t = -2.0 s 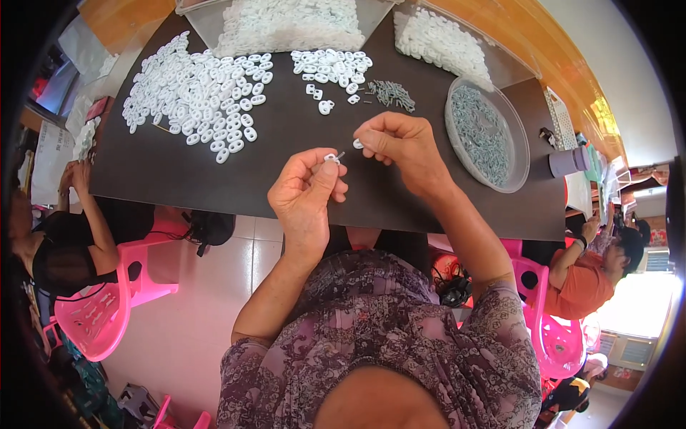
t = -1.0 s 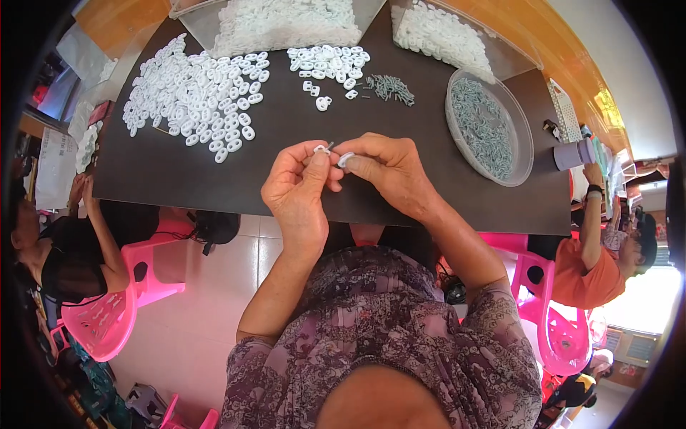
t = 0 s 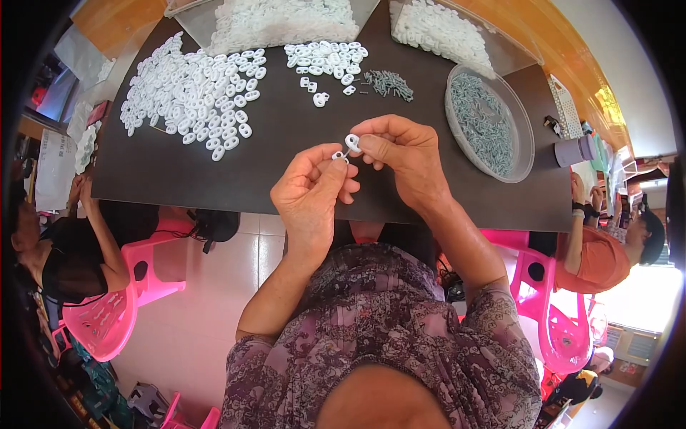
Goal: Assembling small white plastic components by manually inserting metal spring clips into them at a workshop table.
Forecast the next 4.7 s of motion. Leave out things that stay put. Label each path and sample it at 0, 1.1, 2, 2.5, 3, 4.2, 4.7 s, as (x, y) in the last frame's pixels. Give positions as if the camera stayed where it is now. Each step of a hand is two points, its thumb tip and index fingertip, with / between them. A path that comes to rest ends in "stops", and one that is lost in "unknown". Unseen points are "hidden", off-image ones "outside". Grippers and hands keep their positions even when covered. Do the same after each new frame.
white oval cord-lock shell: (353, 143) (348, 144) (341, 152) stops
left hand: (339, 158)/(339, 147) (336, 161)/(336, 151) (335, 161)/(333, 146) (335, 160)/(332, 140) (326, 151)/(330, 137) (332, 157)/(333, 138) (331, 159)/(332, 138)
right hand: (364, 140)/(357, 133) (357, 142)/(350, 135) (353, 151)/(347, 146) (351, 150)/(342, 143) (347, 168)/(342, 140) (347, 171)/(347, 142) (346, 170)/(347, 146)

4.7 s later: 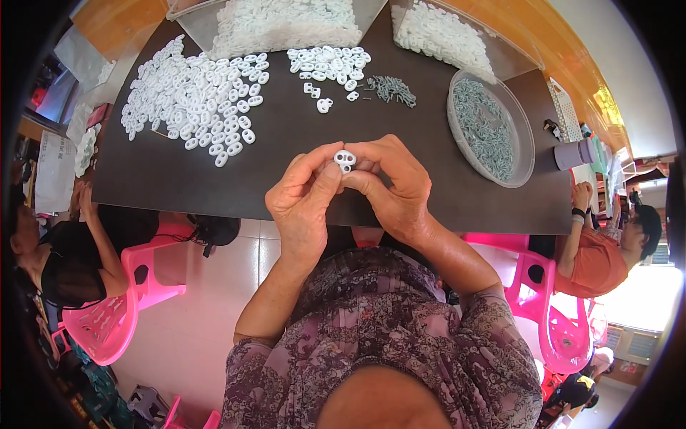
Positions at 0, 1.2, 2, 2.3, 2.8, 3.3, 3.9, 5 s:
white oval cord-lock shell: (344, 158) (368, 163) (365, 175) (358, 172) (357, 178) (353, 181) (353, 173) hidden
white plastic cord-lock insert: (345, 168) (368, 172) (364, 183) (360, 184) (357, 185) (352, 189) hidden hidden
left hand: (336, 166)/(337, 145) (356, 170)/(355, 152) (353, 182)/(353, 163) (344, 179)/(348, 161) (343, 180)/(349, 164) (339, 182)/(345, 169) (336, 174)/(339, 158) (320, 103)/(319, 102)
right hand: (351, 177)/(352, 153) (372, 175)/(379, 151) (364, 186)/(375, 165) (357, 189)/(368, 163) (354, 185)/(365, 167) (348, 189)/(363, 168) (360, 177)/(363, 165) (351, 101)/(348, 90)

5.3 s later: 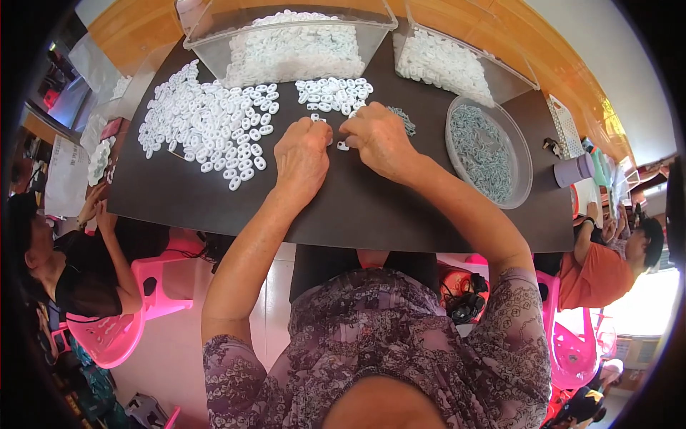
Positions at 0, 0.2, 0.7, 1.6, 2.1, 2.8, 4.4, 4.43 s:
white plastic cord-lock insert: hidden hidden (343, 147) (342, 175) (356, 184) (399, 209) (381, 219) (380, 218)
small metal spring: hidden hidden hidden hidden (373, 168) hidden (384, 218) (384, 217)
left hand: (325, 136)/(325, 132) (327, 137)/(330, 127) (338, 144)/(336, 141) (337, 173)/(341, 169) (345, 177)/(355, 175) (399, 211)/(398, 197) (380, 218)/(381, 217) (378, 218)/(379, 217)
right hand: (349, 141)/(347, 134) (354, 144)/(352, 138) (386, 145)/(388, 141) (377, 132)/(378, 131) (382, 171)/(385, 166) (409, 211)/(412, 208) (387, 217)/(389, 212) (386, 217)/(388, 211)

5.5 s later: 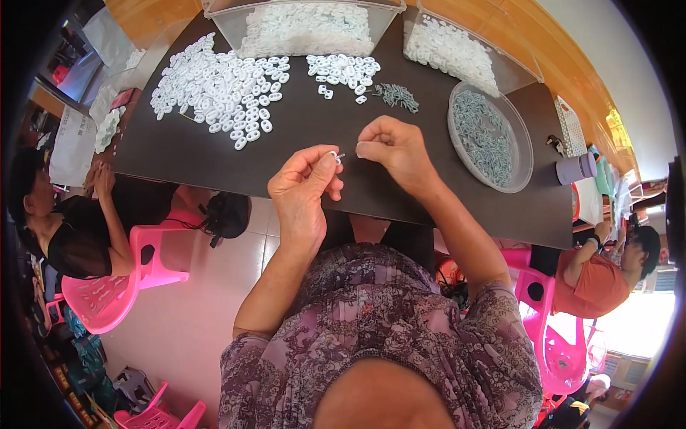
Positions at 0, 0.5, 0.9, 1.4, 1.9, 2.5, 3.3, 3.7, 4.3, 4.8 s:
white oval cord-lock shell: (359, 149) (391, 158) (402, 147) (399, 140) (395, 143) (388, 145) (389, 142) (387, 144) (385, 146) (381, 151)
white plastic cord-lock insert: (336, 158) (373, 160) (392, 156) (390, 150) (388, 152) (386, 154) (387, 152) (386, 153) (384, 156) (380, 161)
small metal spring: (342, 156) (380, 158) (396, 153) (393, 147) hidden hidden hidden hidden hidden hidden
left hand: (330, 155)/(335, 151) (369, 158)/(369, 152) (386, 151)/(384, 148) (386, 146)/(382, 144) (383, 148)/(381, 147) (382, 151)/(381, 134) (378, 147)/(380, 132) (376, 149)/(378, 138) (374, 153)/(374, 138) (367, 157)/(369, 144)
right hand: (359, 150)/(363, 144) (395, 154)/(388, 148) (408, 143)/(403, 140) (404, 138)/(401, 135) (403, 149)/(400, 140) (396, 154)/(394, 140) (388, 162)/(391, 136) (385, 160)/(390, 138) (379, 163)/(391, 141) (378, 164)/(388, 144)

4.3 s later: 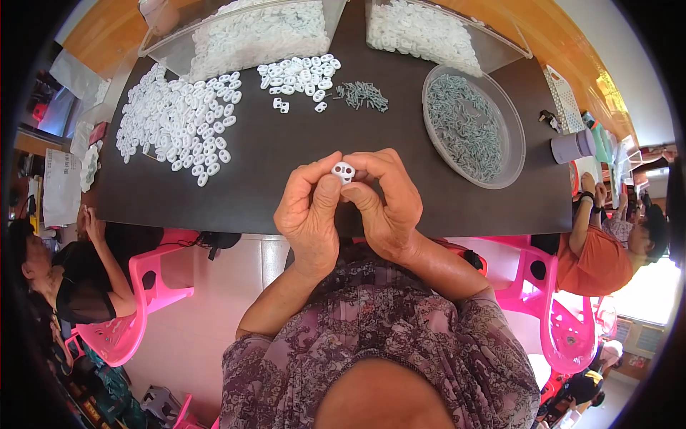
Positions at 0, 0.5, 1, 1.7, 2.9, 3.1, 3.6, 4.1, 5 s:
white oval cord-lock shell: (343, 171) (338, 178) (337, 186) (327, 185) (400, 78) outside hidden hidden hidden
white plastic cord-lock insert: (345, 179) (341, 187) (337, 193) (329, 194) (398, 85) hidden hidden hidden hidden
white plastic cord-lock insert: (320, 106) (320, 106) (320, 106) (320, 106) (320, 106) (320, 106) (320, 106) (314, 108) (315, 157)
left hand: (332, 179)/(332, 160) (325, 186)/(327, 168) (325, 193)/(327, 176) (313, 192)/(319, 176) (208, 350)/(200, 286) unknown
right hand: (342, 186)/(351, 162) (340, 189)/(347, 168) (331, 193)/(344, 175) (324, 196)/(336, 173) (410, 82)/(414, 78) outside (378, 6)/outside (331, 111)/(325, 110) (322, 152)/(321, 155)

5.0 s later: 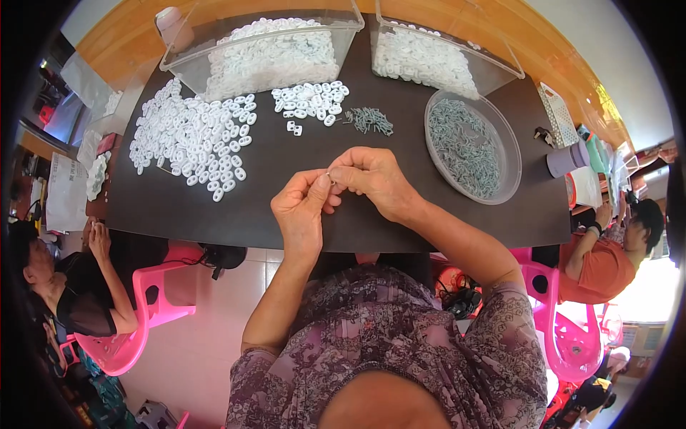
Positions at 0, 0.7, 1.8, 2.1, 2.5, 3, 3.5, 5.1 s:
right hand: (336, 172)/(334, 175) (343, 115)/(347, 118) (346, 184)/(347, 176) (345, 186)/(346, 178) (343, 186)/(345, 178) (341, 187)/(343, 178) (338, 185)/(338, 175) (339, 189)/(337, 180)

